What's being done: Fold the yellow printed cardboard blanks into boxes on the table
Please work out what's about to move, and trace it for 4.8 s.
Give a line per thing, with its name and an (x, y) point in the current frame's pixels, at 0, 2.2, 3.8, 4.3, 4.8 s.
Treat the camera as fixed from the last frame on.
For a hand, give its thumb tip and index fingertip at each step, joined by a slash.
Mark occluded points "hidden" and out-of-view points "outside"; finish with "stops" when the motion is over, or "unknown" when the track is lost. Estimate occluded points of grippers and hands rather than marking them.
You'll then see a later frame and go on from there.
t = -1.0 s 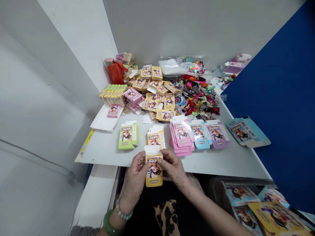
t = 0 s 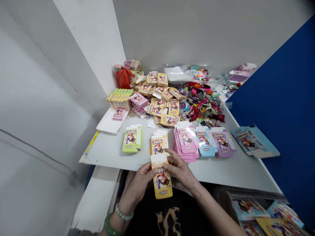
yellow printed cardboard box: (162, 180) (153, 177) hidden (145, 85) (145, 85)
left hand: (159, 168)/(161, 164) (151, 159)/(147, 159) (150, 160)/(149, 162) unknown
right hand: (163, 163)/(161, 152) (157, 166)/(154, 159) unknown

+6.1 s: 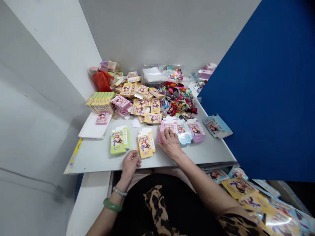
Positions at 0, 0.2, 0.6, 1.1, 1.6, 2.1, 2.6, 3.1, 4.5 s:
yellow printed cardboard box: (146, 144) (146, 144) (146, 144) (146, 144) (146, 144) (146, 145) (145, 142) (143, 149) (152, 157)
left hand: (140, 154)/(138, 153) (139, 152)/(138, 152) (149, 146)/(148, 141) (171, 146)/(172, 129) (174, 144)/(171, 128) (142, 146)/(140, 142) (143, 146)/(139, 139) (140, 138)/(151, 141) (148, 149)/(145, 148)
right hand: (159, 142)/(161, 132) (159, 142)/(160, 131) (164, 126)/(161, 119) (164, 121)/(165, 124) (173, 119)/(169, 116) (150, 152)/(150, 142) (148, 153)/(147, 143) (150, 146)/(146, 143) (153, 148)/(155, 146)

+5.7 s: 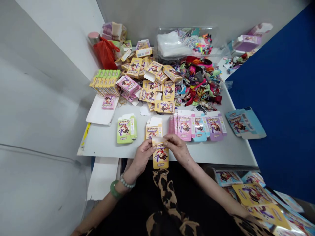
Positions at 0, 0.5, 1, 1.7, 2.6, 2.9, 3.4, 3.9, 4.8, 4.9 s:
yellow printed cardboard box: (160, 155) (158, 156) (157, 156) (158, 156) (154, 155) (150, 159) (148, 50) stops
yellow printed cardboard box: (154, 131) (154, 131) (154, 131) (154, 131) (154, 131) (154, 131) (154, 131) (152, 138) (147, 158) (147, 160)
left hand: (157, 146)/(157, 140) (159, 146)/(159, 139) (157, 147)/(156, 138) (158, 149)/(158, 139) (151, 141)/(150, 141) (149, 140)/(149, 144) (150, 143)/(149, 143) (150, 143)/(149, 135) (148, 140)/(157, 140) (150, 143)/(158, 142)
right hand: (164, 143)/(163, 139) (159, 144)/(156, 145) (162, 146)/(154, 147) (162, 145)/(156, 146) (158, 141)/(153, 143) (155, 148)/(152, 145) (152, 92)/(151, 84) (159, 139)/(158, 127) (154, 143)/(144, 136) (154, 145)/(144, 140)

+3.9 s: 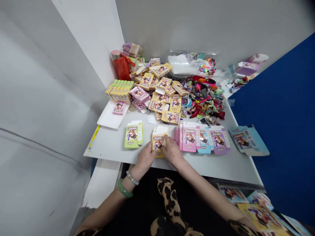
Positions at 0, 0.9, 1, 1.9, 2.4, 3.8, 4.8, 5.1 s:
yellow printed cardboard box: (159, 144) (156, 161) (156, 163) (161, 151) (164, 161) (162, 164) (163, 162) (166, 148)
left hand: (156, 149)/(155, 141) (157, 145)/(164, 146) (159, 147)/(165, 148) (158, 145)/(151, 136) (161, 152)/(156, 150) (163, 156)/(161, 147) (156, 145)/(153, 146) (154, 145)/(152, 147)
right hand: (165, 146)/(164, 135) (161, 149)/(152, 141) (161, 151)/(151, 145) (164, 144)/(165, 136) (166, 153)/(167, 148) (163, 152)/(160, 155) (165, 151)/(161, 145) (167, 139)/(163, 134)

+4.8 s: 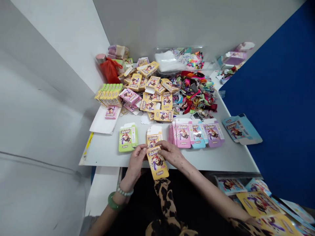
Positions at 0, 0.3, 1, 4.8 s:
yellow printed cardboard box: (157, 163) (159, 148) (147, 99) (147, 99)
yellow printed cardboard box: (154, 138) (154, 138) (154, 138) (175, 153)
left hand: (149, 148)/(147, 148) (148, 147)/(146, 149) (155, 154)/(152, 154) unknown
right hand: (159, 151)/(155, 146) (160, 139)/(156, 135) (150, 112)/(148, 110) (163, 152)/(168, 147)

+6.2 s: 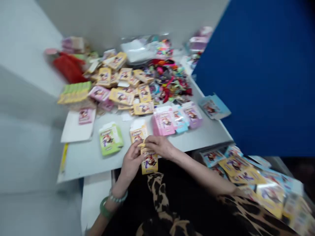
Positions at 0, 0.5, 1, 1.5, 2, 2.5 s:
yellow printed cardboard box: (149, 159) (140, 164) (140, 166) (139, 163) (135, 149) (109, 92)
left hand: (147, 155)/(141, 143) (141, 157)/(138, 147) (141, 159)/(139, 149) (135, 153)/(134, 147) (124, 149)/(126, 144) (130, 153)/(129, 150)
right hand: (146, 145)/(143, 149) (144, 150)/(139, 152) (145, 158)/(138, 157) (144, 151)/(139, 148) (133, 137)/(132, 134) (133, 132)/(131, 133)

